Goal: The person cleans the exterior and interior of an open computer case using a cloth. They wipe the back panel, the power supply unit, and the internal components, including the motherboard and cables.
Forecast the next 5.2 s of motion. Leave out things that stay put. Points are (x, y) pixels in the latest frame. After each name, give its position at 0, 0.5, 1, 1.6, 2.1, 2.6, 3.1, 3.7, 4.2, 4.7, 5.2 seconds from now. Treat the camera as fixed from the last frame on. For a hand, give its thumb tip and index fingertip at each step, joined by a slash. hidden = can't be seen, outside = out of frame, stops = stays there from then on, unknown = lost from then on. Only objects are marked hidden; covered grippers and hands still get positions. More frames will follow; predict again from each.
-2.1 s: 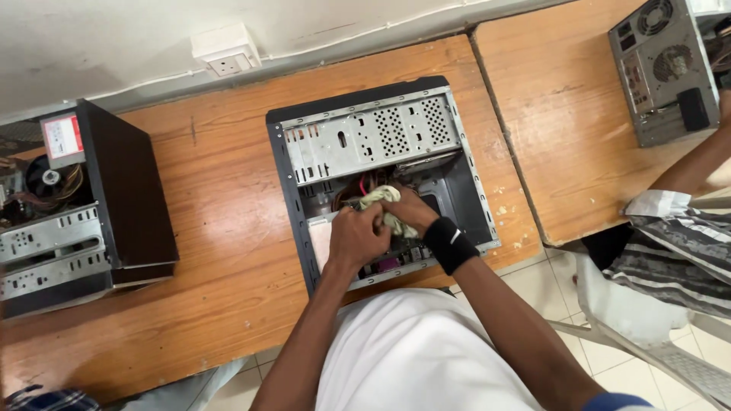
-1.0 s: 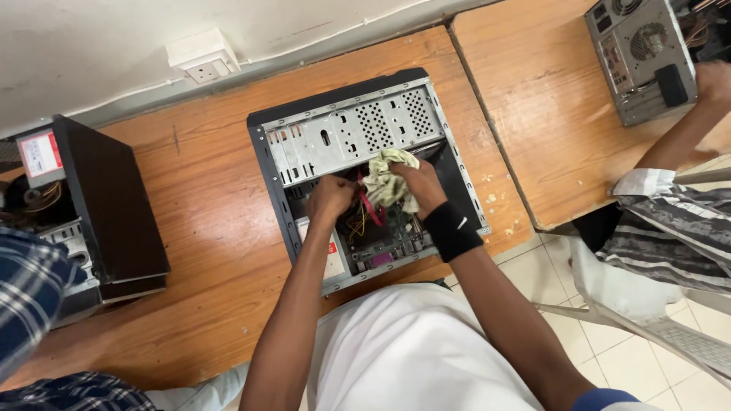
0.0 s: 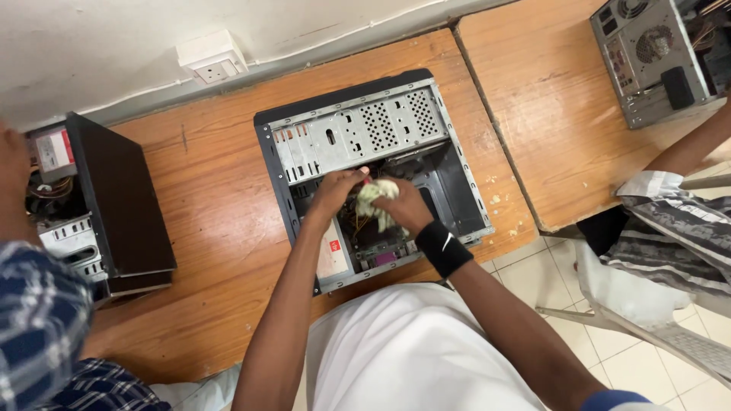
pale green checked cloth: (376, 200) (371, 206) (374, 199) (372, 195) (419, 102) (406, 112) stops
red SATA cable: (364, 178) (356, 178) (359, 176) (349, 174) (353, 174) (360, 197) (374, 207) (377, 203) (370, 202) (371, 198) (367, 195)
left hand: (362, 172)/(365, 190) (358, 182)/(361, 182) (366, 186)/(361, 184) (351, 173)/(349, 173) (356, 176)/(345, 191) (349, 178)/(340, 193) (360, 206)/(362, 200) (355, 205)/(361, 200) (358, 202)/(365, 190) (363, 200)/(371, 192) (364, 196)/(370, 186)
right hand: (373, 201)/(371, 189) (370, 213)/(367, 199) (368, 209)/(369, 193) (374, 205)/(370, 178) (422, 120)/(427, 79) (420, 157)/(410, 150) (390, 194)/(392, 188) (392, 192)/(379, 176) (383, 196)/(378, 186) stops

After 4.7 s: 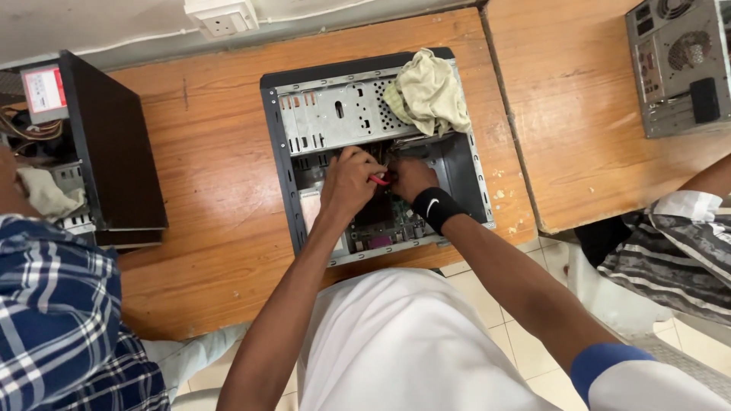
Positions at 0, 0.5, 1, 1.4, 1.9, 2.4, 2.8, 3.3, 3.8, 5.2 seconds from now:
pale green checked cloth: (428, 94) (428, 94) (428, 94) (428, 94) (428, 94) (428, 94) (428, 94) (428, 94) (428, 94) (474, 186)
red SATA cable: (378, 180) (374, 177) (373, 177) (373, 176) (373, 181) (378, 193) (412, 179) (373, 167) (357, 184) (375, 166)
left hand: (371, 182)/(381, 175) (373, 178)/(380, 168) (371, 177)/(378, 165) (374, 176)/(378, 166) (374, 171)/(376, 164) (377, 171)/(374, 164) (414, 204)/(408, 177) (389, 193)/(392, 178) (344, 222)/(357, 217) (380, 200)/(383, 182)
right hand: (389, 182)/(389, 174) (390, 181)/(389, 169) (390, 182)/(389, 171) (391, 179)/(388, 170) (392, 191)/(394, 182) (422, 193)/(421, 186) (433, 167)/(443, 157) (387, 199)/(400, 178) (365, 149)/(363, 118) (506, 176)/(492, 140)

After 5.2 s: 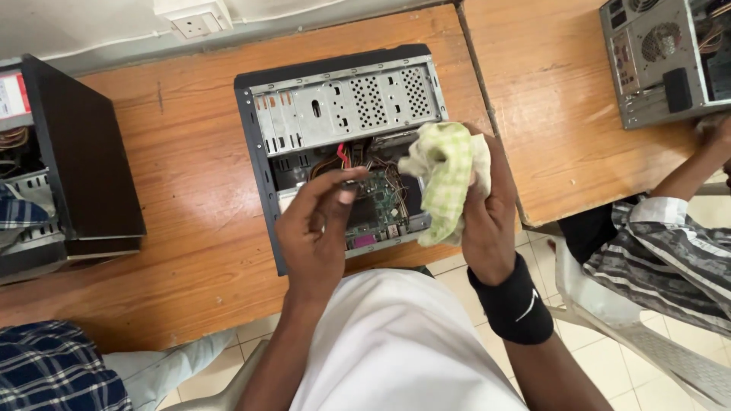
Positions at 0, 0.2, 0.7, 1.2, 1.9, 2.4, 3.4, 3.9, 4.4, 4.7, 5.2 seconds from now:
pale green checked cloth: (445, 177) (414, 180) (381, 198) (381, 181) (420, 177) (383, 189) (329, 195) (340, 178) (363, 175) (358, 180) (353, 172)
red SATA cable: (344, 160) (343, 156) (343, 160) (342, 148) (338, 162) (332, 149) (332, 152) (327, 151) (321, 158) stops
left hand: (350, 194)/(353, 176) (337, 188)/(341, 171) (313, 195)/(316, 180) (360, 202)/(352, 180) (364, 198)/(368, 181) (363, 195)/(360, 175) (316, 203)/(314, 192) (343, 195)/(337, 186) (349, 195)/(348, 187) (347, 190)/(346, 180) (340, 195)/(341, 189)
right hand: (476, 166)/(462, 130) (432, 179)/(426, 128) (388, 197)/(375, 162) (410, 194)/(397, 123) (435, 162)/(422, 141) (390, 190)/(383, 158) (346, 208)/(325, 172) (354, 189)/(340, 148) (376, 170)/(363, 145) (375, 183)/(351, 161) (364, 170)/(355, 147)

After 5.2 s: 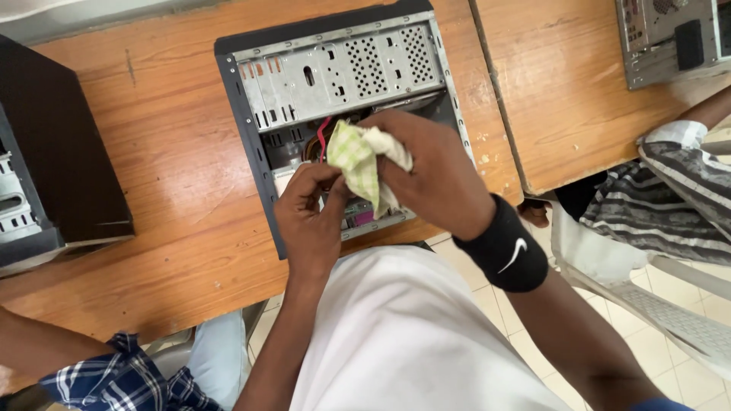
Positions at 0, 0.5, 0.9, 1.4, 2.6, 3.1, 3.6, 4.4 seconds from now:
pale green checked cloth: (364, 161) (372, 161) (396, 176) (360, 179) (375, 183) (388, 182) (399, 163) (400, 211)
red SATA cable: (322, 139) (318, 138) (330, 135) (331, 130) (332, 126) (322, 136) (328, 141) (334, 146)
left hand: (344, 182)/(344, 174) (339, 173)/(340, 159) (363, 168)/(367, 141) (354, 179)/(346, 157) (358, 165)/(343, 155) (361, 174)/(346, 158) (367, 179)/(362, 167) (373, 192)/(378, 178)
right hand: (374, 156)/(362, 130) (375, 159)/(361, 129) (415, 170)/(399, 113) (392, 179)/(355, 143) (371, 149)/(355, 141) (376, 171)/(382, 155) (420, 165)/(415, 118) (390, 166)/(388, 169)

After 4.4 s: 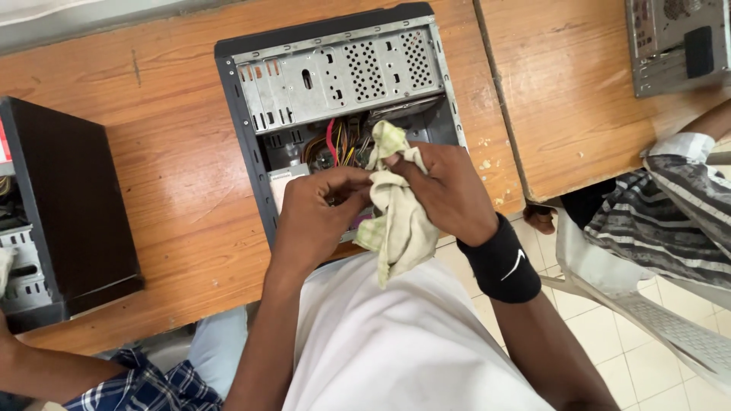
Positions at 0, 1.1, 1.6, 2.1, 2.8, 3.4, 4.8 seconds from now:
pale green checked cloth: (396, 211) (357, 158) (324, 164) (343, 163) (334, 137) (303, 177) (251, 114)
red SATA cable: (331, 144) hidden hidden hidden (313, 152) (322, 117) (226, 139)
left hand: (369, 191)/(375, 177) (354, 143)/(345, 128) (332, 138)/(326, 122) (344, 152)/(342, 131) (291, 162)/(285, 148) (212, 197)/(225, 217) (207, 149)/(229, 95)
right hand: (387, 165)/(386, 168) (359, 165)/(353, 155) (330, 177)/(322, 150) (349, 162)/(336, 139) (350, 150)/(327, 117) (309, 192)/(295, 162) (249, 107)/(263, 136)

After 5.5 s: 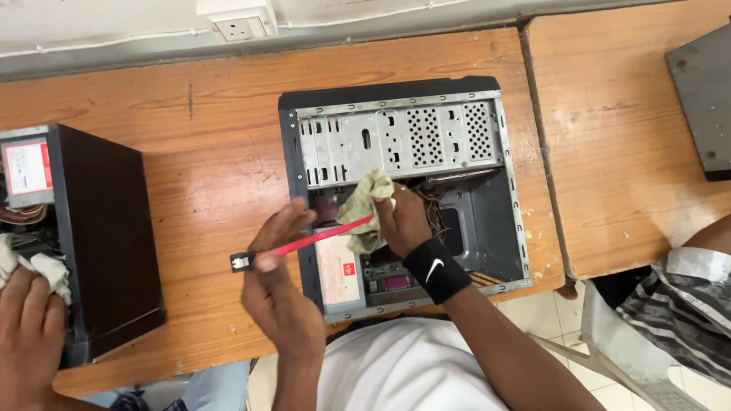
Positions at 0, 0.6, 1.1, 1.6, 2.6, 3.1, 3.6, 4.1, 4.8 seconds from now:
pale green checked cloth: (365, 209) (357, 202) (360, 218) (326, 237) (376, 208) (370, 205) (337, 229) (352, 207) (342, 233)
red SATA cable: (337, 231) (352, 247) (342, 251) (370, 220) (360, 238) (360, 244) (380, 221) (350, 259) (325, 281)
left hand: (269, 250)/(286, 209) (359, 252)/(359, 220) (300, 265)/(326, 274) (290, 269)/(302, 295) (305, 262)/(310, 292) (320, 273)/(317, 299) (294, 274)/(305, 300) (294, 280)/(309, 306) (254, 287)/(313, 252)
right hand: (377, 193)/(371, 196) (358, 205)/(347, 205) (382, 246)/(367, 213) (365, 271)/(343, 239) (398, 208)/(384, 176) (385, 212)/(393, 173) (371, 274)/(355, 226) (379, 246)/(365, 204) (367, 263)/(347, 222)

